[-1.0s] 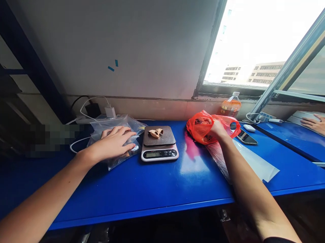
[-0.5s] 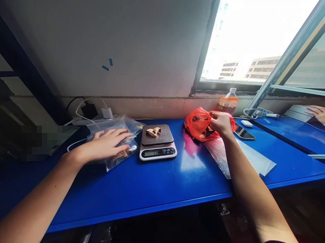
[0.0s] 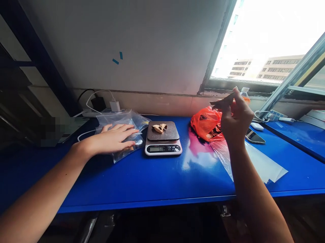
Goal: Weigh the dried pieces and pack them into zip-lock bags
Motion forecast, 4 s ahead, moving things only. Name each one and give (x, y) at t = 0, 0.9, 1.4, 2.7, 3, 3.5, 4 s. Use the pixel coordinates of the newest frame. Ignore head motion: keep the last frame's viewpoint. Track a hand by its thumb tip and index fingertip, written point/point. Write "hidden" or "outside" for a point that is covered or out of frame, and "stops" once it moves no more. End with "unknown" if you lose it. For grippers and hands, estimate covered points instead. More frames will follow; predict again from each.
long dark dried peel piece: hidden (173, 129) (174, 131) (174, 132) (174, 130) (173, 130) (167, 132)

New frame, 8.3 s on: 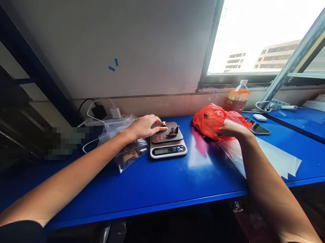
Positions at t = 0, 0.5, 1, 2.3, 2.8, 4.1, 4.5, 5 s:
long dark dried peel piece: (173, 132) (203, 133) (243, 134) hidden hidden (145, 130) (144, 127) (150, 134)
curved brown dried peel piece: hidden hidden hidden hidden (196, 127) (174, 131) stops
left hand: (163, 127)/(162, 124) (174, 137)/(174, 138) (232, 130)/(233, 132) (207, 125)/(206, 127) (195, 125)/(192, 125) (148, 125)/(151, 128) (148, 131)/(151, 128) (153, 132)/(156, 134)
right hand: (215, 130)/(211, 130) (208, 117)/(204, 116) (198, 148)/(193, 138) (196, 151)/(193, 147) (204, 134)/(204, 135) (187, 119)/(188, 121) (182, 124)/(182, 125) (179, 126)/(179, 126)

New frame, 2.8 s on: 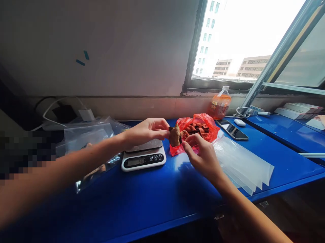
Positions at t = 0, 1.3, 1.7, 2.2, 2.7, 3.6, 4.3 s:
long dark dried peel piece: hidden (115, 140) (113, 136) (120, 145) (118, 147) (122, 146) hidden
curved brown dried peel piece: (175, 136) (152, 139) stops
left hand: (172, 134)/(169, 134) (117, 134)/(121, 137) (116, 141)/(121, 137) (121, 143)/(126, 145) (118, 148)/(126, 144) (124, 147)/(128, 142) (153, 139)/(157, 137)
right hand: (182, 144)/(183, 145) (167, 126)/(169, 127) (162, 131)/(162, 132) (157, 134)/(158, 134) (159, 132)/(159, 132) (183, 130)/(180, 129) (200, 126)/(197, 125)

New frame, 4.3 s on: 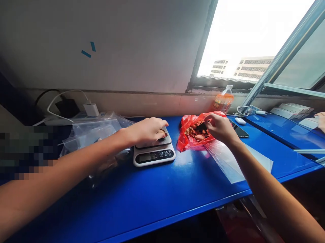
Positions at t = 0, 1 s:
left hand: (165, 134)/(167, 133) (197, 143)/(196, 128)

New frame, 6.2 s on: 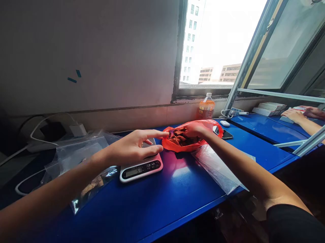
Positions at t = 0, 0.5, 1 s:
left hand: (165, 149)/(172, 135) (164, 152)/(172, 139) (160, 152)/(168, 143)

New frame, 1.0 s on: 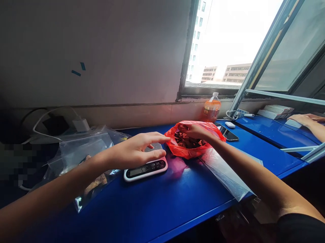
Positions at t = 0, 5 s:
red plastic bag: (192, 139) (200, 132)
left hand: (169, 153)/(176, 143) (172, 134)/(168, 138)
right hand: (183, 130)/(179, 129) (195, 119)/(194, 121)

